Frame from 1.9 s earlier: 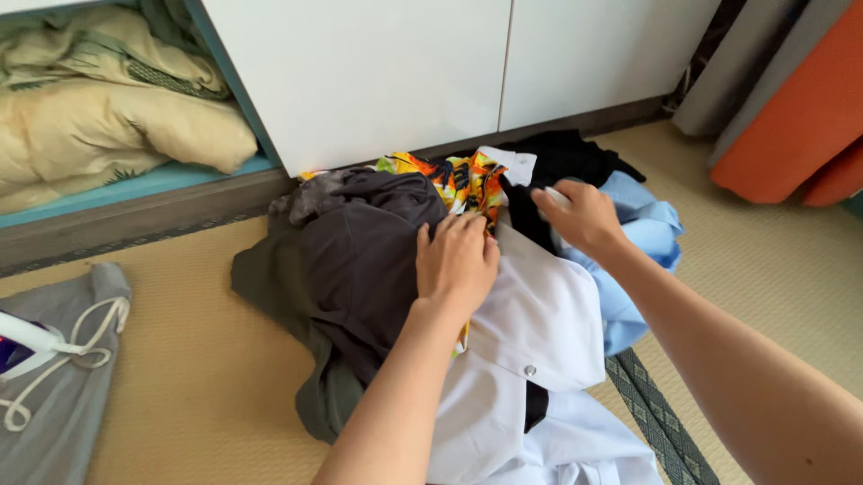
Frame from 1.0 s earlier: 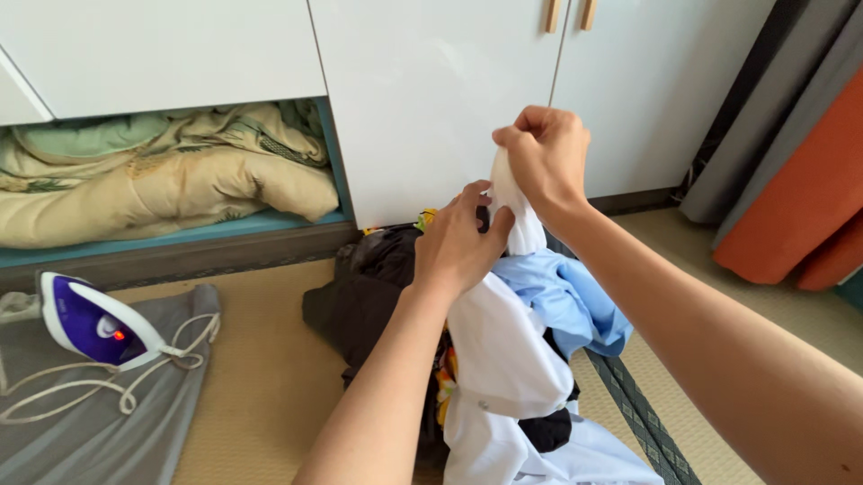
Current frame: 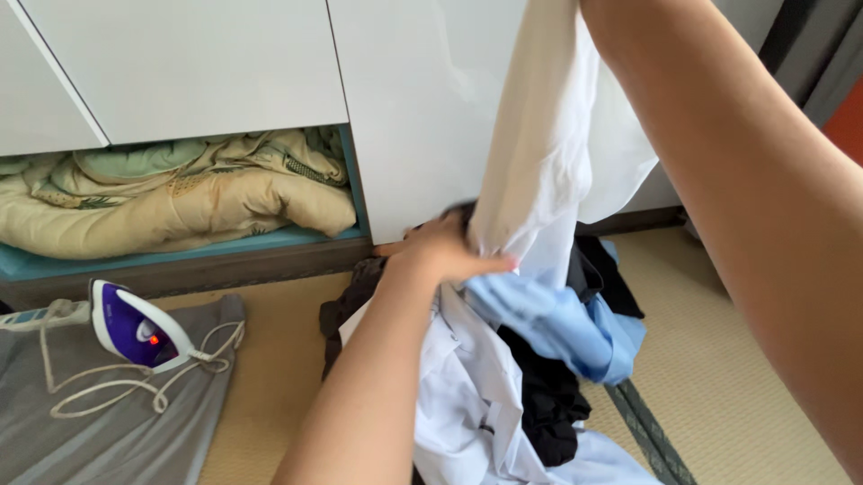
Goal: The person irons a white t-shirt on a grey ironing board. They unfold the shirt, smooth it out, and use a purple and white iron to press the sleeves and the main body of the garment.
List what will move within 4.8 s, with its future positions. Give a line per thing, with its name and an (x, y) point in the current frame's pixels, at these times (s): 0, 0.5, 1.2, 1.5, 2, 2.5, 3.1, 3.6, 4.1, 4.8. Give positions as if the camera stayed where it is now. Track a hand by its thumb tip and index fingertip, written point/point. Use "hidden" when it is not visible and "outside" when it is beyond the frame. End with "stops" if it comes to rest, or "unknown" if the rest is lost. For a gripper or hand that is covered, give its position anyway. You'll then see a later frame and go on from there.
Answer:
white t-shirt with logo: (479, 215) (424, 260) (315, 272) (224, 272) outside outside outside outside outside outside
light blue shirt: (566, 323) (509, 336) stops
dark grey garment: (583, 269) (583, 269) (583, 269) (583, 269) (583, 269) (583, 269) (583, 269) (583, 269) outside (326, 390)
left hand: (505, 277)/(456, 217) (453, 290)/(448, 232) (283, 247)/(276, 232) (157, 211)/(150, 198) outside outside outside outside outside (177, 452)/(149, 431)

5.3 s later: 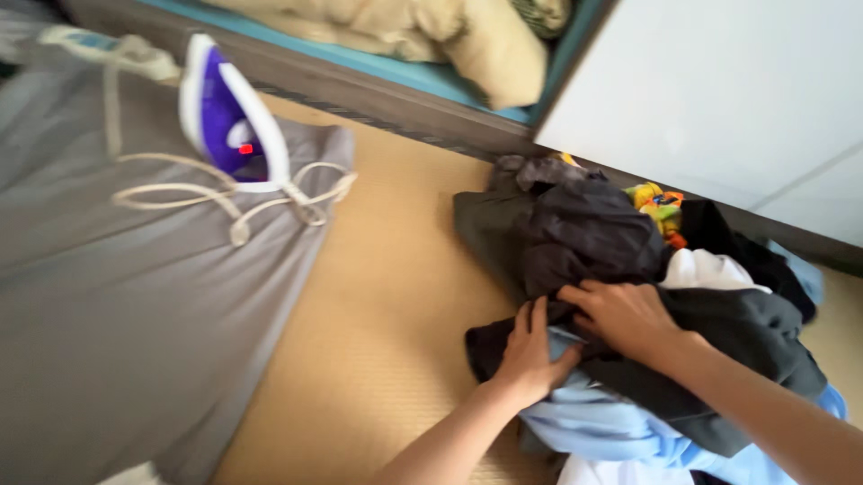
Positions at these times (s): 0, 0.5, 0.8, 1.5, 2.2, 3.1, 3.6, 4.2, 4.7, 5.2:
white t-shirt with logo: (132, 476) (132, 476) (132, 476) outside outside outside outside outside outside outside
light blue shirt: (641, 431) (596, 410) (524, 389) hidden hidden hidden hidden hidden hidden hidden
dark grey garment: (701, 357) (676, 338) (585, 310) hidden hidden hidden hidden hidden hidden hidden
left hand: (577, 354)/(537, 295) (543, 325)/(509, 288) (409, 308)/(374, 276) outside outside unknown
right hand: (577, 324)/(564, 296) (543, 303)/(525, 270) (389, 301)/(374, 273) outside outside outside outside (14, 456)/(88, 461) outside outside

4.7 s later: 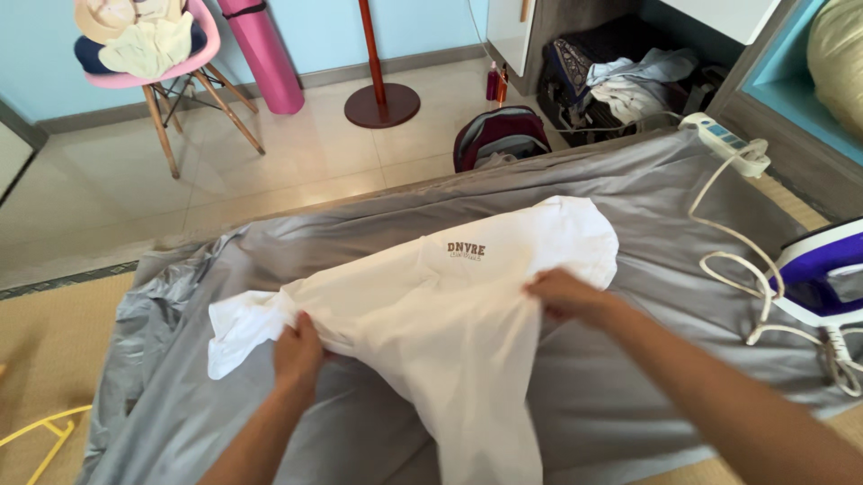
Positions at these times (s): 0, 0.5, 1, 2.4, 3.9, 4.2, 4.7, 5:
white t-shirt with logo: (445, 317) (424, 282) (430, 281) (424, 272) (405, 276) (413, 319) (423, 371) (424, 357)
left hand: (306, 312)/(323, 327) (207, 262)/(211, 278) (331, 302)/(325, 291) (314, 316)/(322, 316) (180, 371)/(174, 357) (173, 476)/(181, 452) outside (205, 423)/(214, 413)
right hand: (523, 287)/(527, 298) (588, 191)/(586, 199) (539, 253)/(536, 239) (578, 273)/(575, 271) (664, 233)/(640, 228) (687, 314)/(670, 307) (728, 412)/(721, 419) (658, 315)/(650, 327)

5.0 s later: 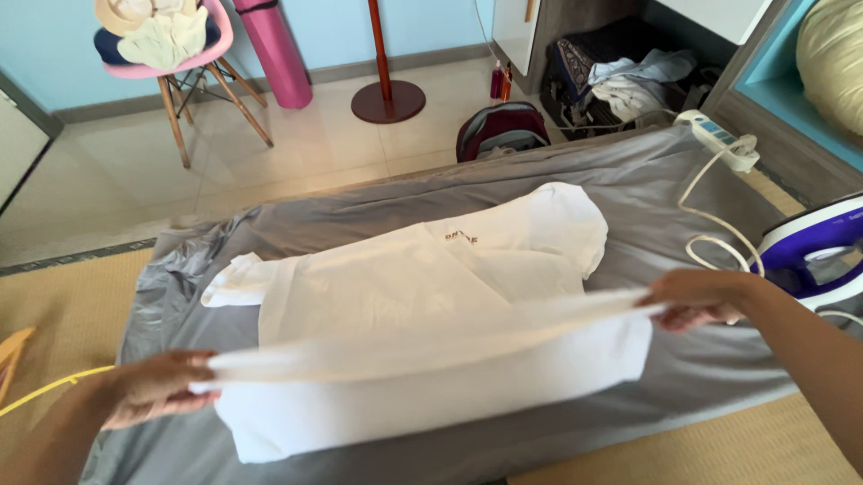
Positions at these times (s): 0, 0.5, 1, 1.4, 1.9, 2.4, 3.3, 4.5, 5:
white t-shirt with logo: (425, 330) (432, 289) (437, 287) (456, 343) (465, 346) (472, 341) (469, 342) (475, 363) (470, 340)
left hand: (221, 376)/(228, 370) (290, 331)/(255, 316) (303, 335)/(304, 351) (329, 436)/(302, 447) (306, 303)/(275, 320) (318, 270)/(279, 289) (317, 313)/(287, 331) (315, 414)/(286, 421) (431, 314)/(429, 285)
right hand: (647, 297)/(638, 309) (577, 252)/(583, 238) (572, 275)/(571, 275) (622, 341)/(625, 329) (588, 233)/(606, 218) (545, 229)/(554, 191) (632, 245)/(651, 237) (657, 306)/(670, 314) (511, 291)/(492, 268)

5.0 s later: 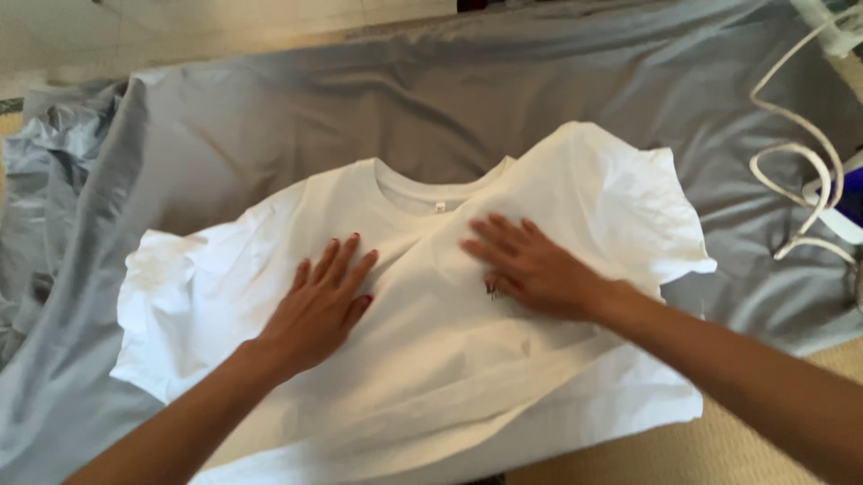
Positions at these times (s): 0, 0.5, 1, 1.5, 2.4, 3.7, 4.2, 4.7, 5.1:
white t-shirt with logo: (425, 317) (426, 302) (422, 281) (417, 264) (404, 257) (401, 260) (404, 262) (403, 261) (406, 254)
left hand: (371, 298)/(372, 252) (348, 205)/(350, 166) (318, 131)/(311, 125) (261, 152)/(258, 161) (289, 158)/(291, 172) (304, 155)/(288, 177) (281, 124)/(277, 138) (252, 118)/(241, 121) (238, 121)/(234, 119)
right hand: (491, 274)/(466, 237) (536, 179)/(522, 143) (564, 137)/(552, 119) (517, 125)/(515, 106) (358, 175)/(347, 144) (311, 147)/(327, 106) (336, 173)/(350, 111) (368, 172)/(369, 147) (488, 145)/(492, 116)

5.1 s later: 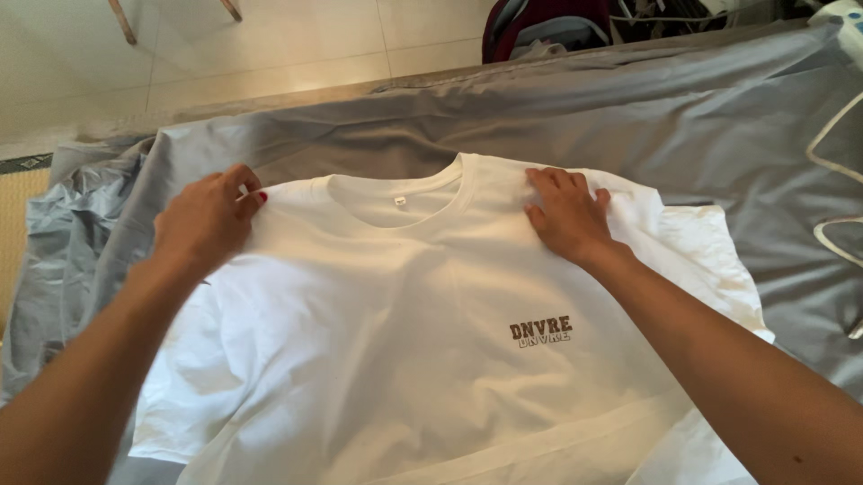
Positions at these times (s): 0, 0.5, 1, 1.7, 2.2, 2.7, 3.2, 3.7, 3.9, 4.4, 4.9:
white t-shirt with logo: (438, 330) (456, 308) (440, 295) (443, 298) (454, 297) (452, 296) (453, 308) (455, 327) (461, 333) (467, 345) (481, 391)
left hand: (254, 199)/(249, 196) (429, 195)/(425, 196) (469, 159)/(463, 156) (382, 145)/(382, 141) (304, 203)/(302, 204) (317, 170)/(323, 180) (332, 236)/(334, 235) (332, 253)/(318, 246) (303, 207)/(276, 210) (268, 211)/(278, 207) (424, 193)/(428, 226)
right hand: (531, 210)/(533, 176) (677, 190)/(675, 167) (710, 190)/(722, 194) (665, 185)/(668, 157) (538, 148)/(526, 125) (505, 145)/(507, 157) (479, 227)/(482, 213) (490, 246)/(494, 232) (511, 225)/(528, 213) (614, 214)/(591, 210) (522, 239)/(513, 213)

